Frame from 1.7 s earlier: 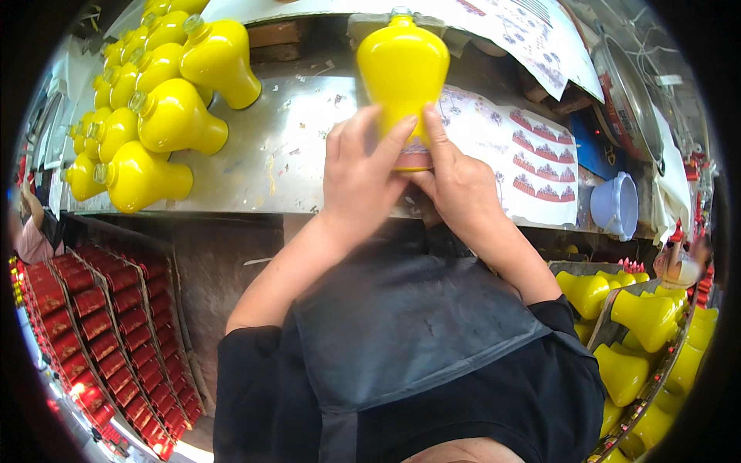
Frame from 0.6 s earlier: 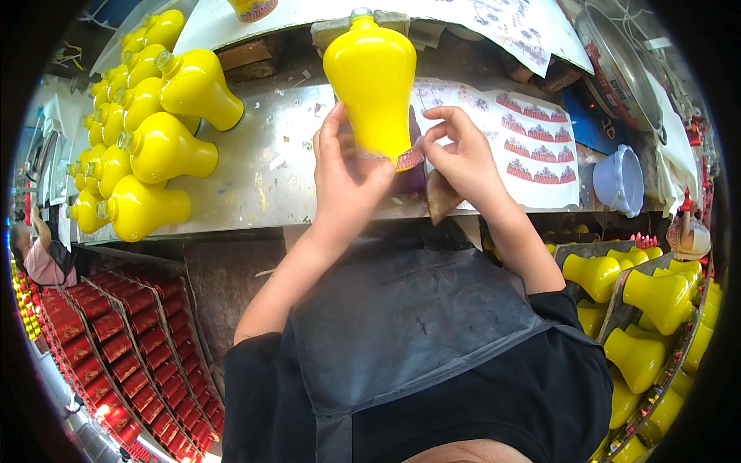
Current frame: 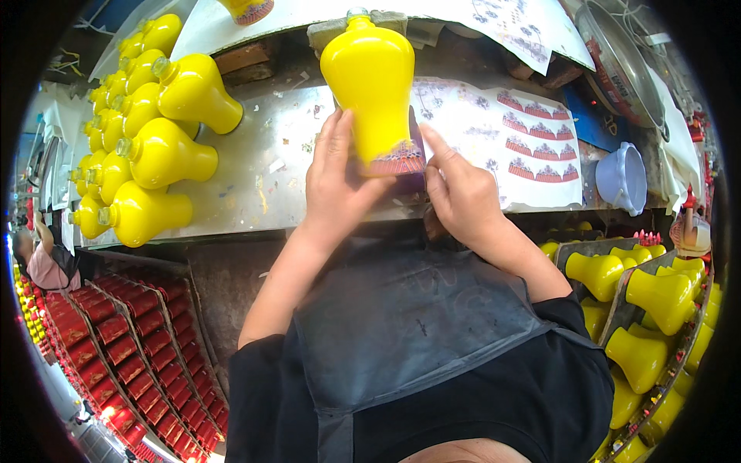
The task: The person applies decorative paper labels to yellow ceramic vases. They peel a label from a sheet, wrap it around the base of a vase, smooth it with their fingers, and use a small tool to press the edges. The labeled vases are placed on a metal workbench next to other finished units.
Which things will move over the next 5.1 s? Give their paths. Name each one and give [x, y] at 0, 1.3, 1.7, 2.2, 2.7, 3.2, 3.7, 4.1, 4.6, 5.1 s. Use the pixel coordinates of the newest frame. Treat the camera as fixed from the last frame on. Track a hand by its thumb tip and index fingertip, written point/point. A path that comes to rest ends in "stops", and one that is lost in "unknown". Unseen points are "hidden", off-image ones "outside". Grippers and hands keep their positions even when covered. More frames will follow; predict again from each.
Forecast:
flat brown scraper: [434, 221] [435, 205] [432, 215] [430, 221] [440, 212] [429, 211] [437, 215] [423, 191] [433, 190] [433, 205]
left hand: [388, 176]/[350, 111] [379, 150]/[361, 106] [388, 161]/[346, 104] [394, 165]/[368, 105] [373, 167]/[338, 109] [375, 159]/[341, 110] [396, 178]/[341, 110] [388, 158]/[338, 106] [370, 154]/[338, 111] [368, 157]/[343, 113]
right hand: [429, 171]/[421, 134] [413, 143]/[415, 138] [409, 152]/[414, 159] [431, 174]/[404, 153] [411, 151]/[401, 125] [399, 153]/[400, 121] [405, 158]/[404, 125] [397, 136]/[413, 106] [402, 130]/[402, 108] [396, 152]/[396, 127]

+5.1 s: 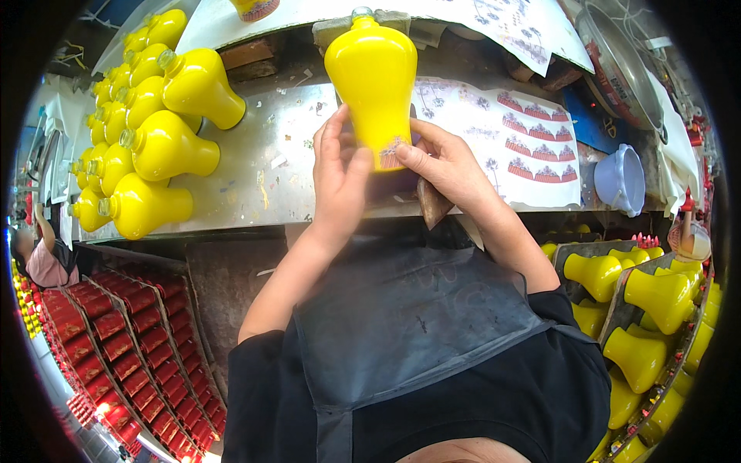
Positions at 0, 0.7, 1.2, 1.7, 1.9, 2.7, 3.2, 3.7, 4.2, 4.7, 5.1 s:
left hand: [370, 153]/[346, 110] [383, 150]/[343, 110] [389, 143]/[339, 105] [382, 139]/[340, 103] [377, 137]/[340, 101] [376, 163]/[345, 117] [373, 146]/[344, 107] [385, 145]/[343, 110] [387, 144]/[344, 108] [386, 152]/[342, 109] [398, 171]/[349, 109]
right hand: [398, 149]/[398, 125] [411, 143]/[394, 128] [408, 140]/[394, 124] [404, 139]/[393, 126] [402, 138]/[393, 125] [421, 145]/[417, 119] [404, 150]/[408, 124] [406, 147]/[405, 122] [403, 148]/[404, 122] [399, 154]/[408, 125] [405, 148]/[405, 127]

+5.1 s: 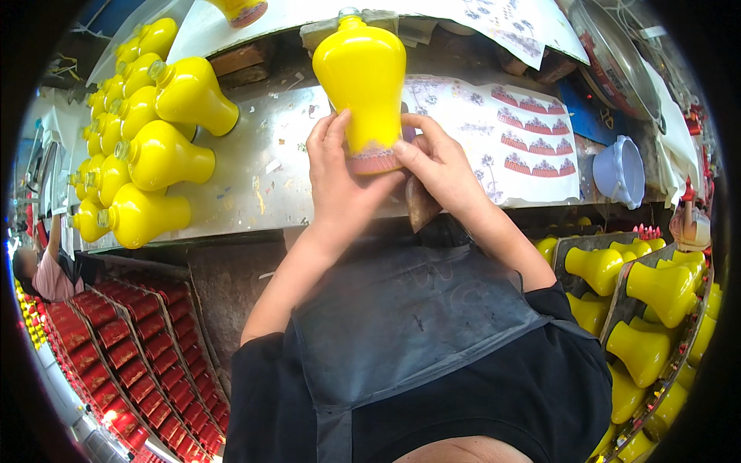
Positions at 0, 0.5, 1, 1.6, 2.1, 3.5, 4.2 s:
flat brown scraper: [420, 204] [433, 165] [422, 173] [433, 166] [432, 198] stops
left hand: [392, 171]/[340, 112] [383, 172]/[355, 140] [381, 171]/[367, 159] [373, 170]/[365, 163] [371, 170]/[365, 163] [377, 158]/[346, 126] [371, 153]/[346, 126]
right hand: [398, 148]/[398, 127] [437, 155]/[435, 127] [424, 162]/[426, 134] [435, 156]/[433, 129] [413, 144]/[425, 147] [393, 150]/[408, 149] [396, 144]/[407, 150]

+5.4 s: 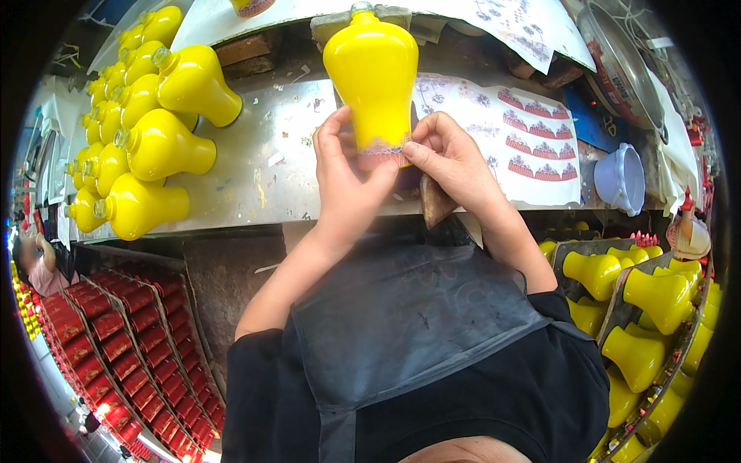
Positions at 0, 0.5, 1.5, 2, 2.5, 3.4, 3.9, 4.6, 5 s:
flat brown scraper: [435, 201] [429, 199] [395, 125] [401, 113] [417, 182] [432, 174] [423, 178] [424, 180] [433, 172]
left hand: [393, 162]/[347, 114] [397, 160]/[342, 110] [396, 167]/[346, 114] [401, 170]/[353, 111] [395, 163]/[364, 100] [391, 164]/[363, 99] [389, 166]/[355, 97] [384, 155]/[354, 87] [393, 156]/[358, 86]
right hand: [405, 146]/[412, 139] [400, 144]/[413, 133] [411, 139]/[397, 109] [409, 130]/[400, 103] [429, 162]/[431, 142] [434, 153]/[434, 141] [427, 153]/[426, 141] [433, 156]/[431, 145] [437, 145]/[436, 135]

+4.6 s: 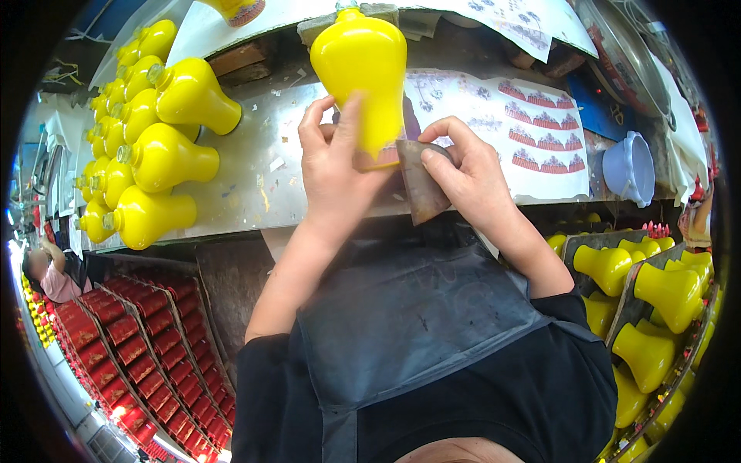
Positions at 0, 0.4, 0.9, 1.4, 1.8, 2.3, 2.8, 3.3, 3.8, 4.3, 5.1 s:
yellow ceramic vase: [361, 80] [363, 80] [362, 80] [362, 80] [363, 80] [361, 80] [353, 78] [346, 78] stops
flat brown scraper: [424, 179] [432, 171] [408, 175] [398, 179] [411, 184] [419, 177] [404, 133] [399, 105] [363, 93] [382, 80] [401, 105]
left hand: [383, 155]/[345, 89] [392, 156]/[350, 88] [378, 157]/[351, 89] [390, 152]/[339, 92] [385, 158]/[346, 88] [390, 158]/[328, 91] [375, 160]/[312, 90] [352, 155]/[312, 91] [364, 158]/[312, 92] [355, 153]/[318, 93] [344, 153]/[319, 95]
right hand: [431, 154]/[429, 142] [435, 143]/[433, 132] [419, 149]/[420, 132] [413, 157]/[411, 142] [426, 155]/[423, 142] [420, 152]/[415, 139] [410, 118]/[403, 101] [402, 99]/[401, 73] [365, 96]/[352, 77] [387, 86]/[381, 62] [399, 115]/[402, 88]

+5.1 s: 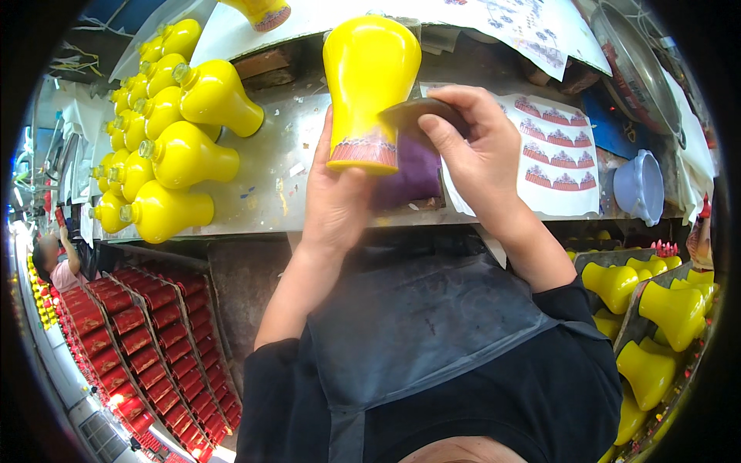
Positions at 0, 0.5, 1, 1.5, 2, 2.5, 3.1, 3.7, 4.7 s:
yellow ceramic vase: [369, 89] [385, 94] [389, 95] [389, 95] [387, 95] [385, 95] [387, 97] [391, 99] [401, 104]
flat brown scraper: [421, 119] [410, 192] [404, 122] [415, 124] [428, 159] [435, 182] [450, 184] [476, 124] [459, 130]
left hand: [366, 164]/[342, 105] [395, 167]/[357, 109] [399, 165]/[372, 109] [408, 169]/[369, 107] [406, 170]/[362, 107] [396, 166]/[353, 107] [417, 171]/[363, 106] [388, 135]/[338, 83] [395, 124]/[343, 70]
right hand: [420, 130]/[423, 103] [416, 186]/[411, 178] [413, 137]/[405, 116] [424, 134]/[420, 113] [431, 155]/[438, 130] [438, 164]/[447, 149] [449, 163]/[454, 153] [481, 103]/[474, 91] [428, 83]/[430, 58]

